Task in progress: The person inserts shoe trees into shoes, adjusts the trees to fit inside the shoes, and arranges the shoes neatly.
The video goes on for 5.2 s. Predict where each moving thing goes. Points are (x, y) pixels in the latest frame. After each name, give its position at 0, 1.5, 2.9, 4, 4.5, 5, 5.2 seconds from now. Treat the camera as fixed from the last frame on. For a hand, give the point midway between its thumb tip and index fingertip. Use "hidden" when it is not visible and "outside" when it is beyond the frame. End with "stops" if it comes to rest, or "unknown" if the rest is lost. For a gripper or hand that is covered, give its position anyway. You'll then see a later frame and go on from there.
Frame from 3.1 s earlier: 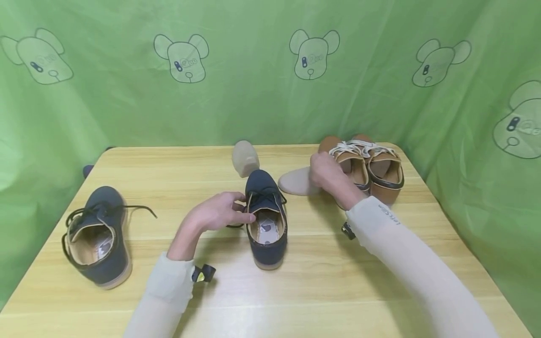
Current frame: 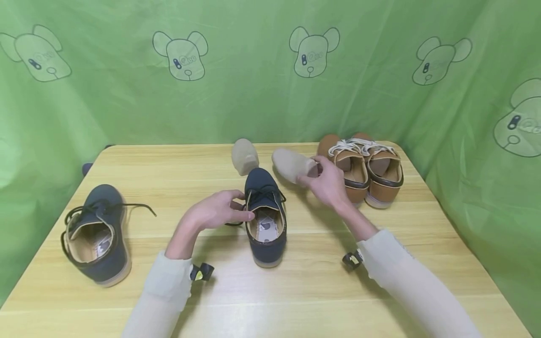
beige shoe tree: (293, 167) (291, 169) (290, 173) (293, 205) (286, 220) (276, 222) (273, 222)
left hand: (265, 208) (267, 198) (274, 196) stops
right hand: (319, 167) (320, 168) (320, 170) (324, 199) (313, 214) (295, 219) (290, 219)

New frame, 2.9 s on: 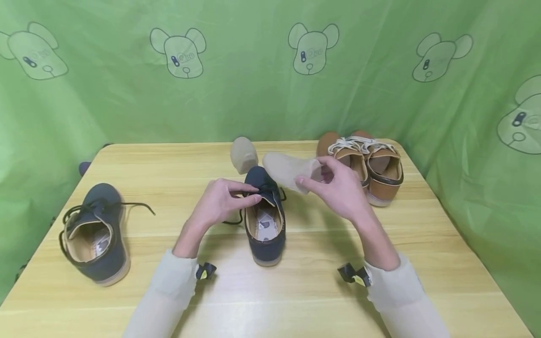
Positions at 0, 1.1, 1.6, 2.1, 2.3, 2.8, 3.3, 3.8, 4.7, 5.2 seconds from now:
beige shoe tree: (289, 172) (293, 203) (285, 219) (275, 221) (273, 221) (264, 219) (262, 217) (264, 218) (263, 217) (263, 213)
right hand: (320, 169) (323, 198) (312, 213) (294, 218) (289, 218) (274, 216) (272, 214) (280, 217) (283, 208) (283, 206)

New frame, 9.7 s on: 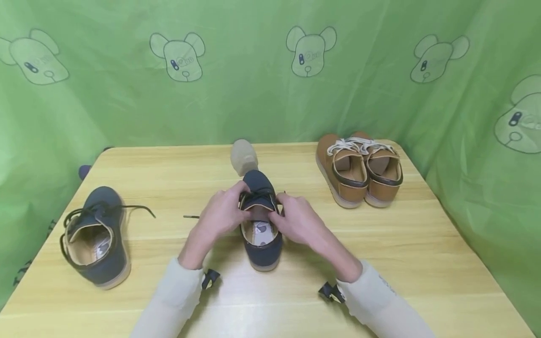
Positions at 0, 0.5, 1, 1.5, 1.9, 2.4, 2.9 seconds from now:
beige shoe tree: (259, 212) (233, 210) (202, 209) (190, 193) (189, 177) (191, 173) (191, 173)
navy lace-up shoe: (260, 222) (235, 219) (204, 217) (191, 202) (190, 186) (192, 181) (192, 180)
left hand: (265, 204) (240, 201) (207, 197) (194, 183) (197, 165) (199, 160) (193, 159)
right hand: (285, 210) (259, 209) (234, 207) (221, 192) (218, 177) (220, 174) (222, 174)

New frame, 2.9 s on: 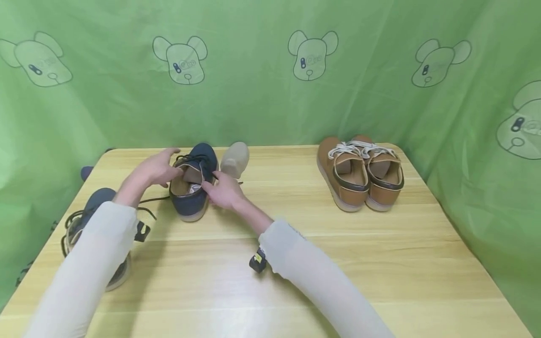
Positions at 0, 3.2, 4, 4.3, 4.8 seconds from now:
navy lace-up shoe: (88, 220) (105, 238) (118, 232) (124, 219) (160, 188)
left hand: (195, 161) (109, 209) (115, 204) (119, 190) (147, 155)
right hand: (223, 176) (140, 241) (155, 237) (161, 226) (195, 193)

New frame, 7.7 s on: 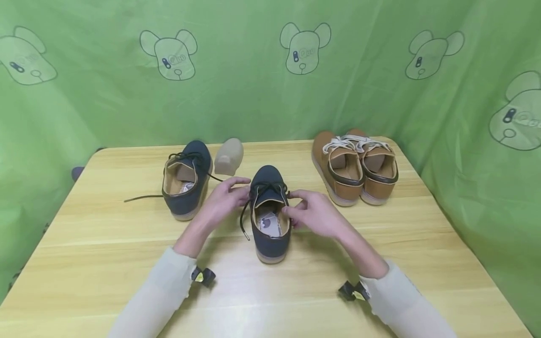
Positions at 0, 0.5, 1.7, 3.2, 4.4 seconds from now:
left hand: (265, 183) (277, 192) (274, 195) stops
right hand: (298, 201) (298, 202) (300, 202) (268, 150) (291, 191)

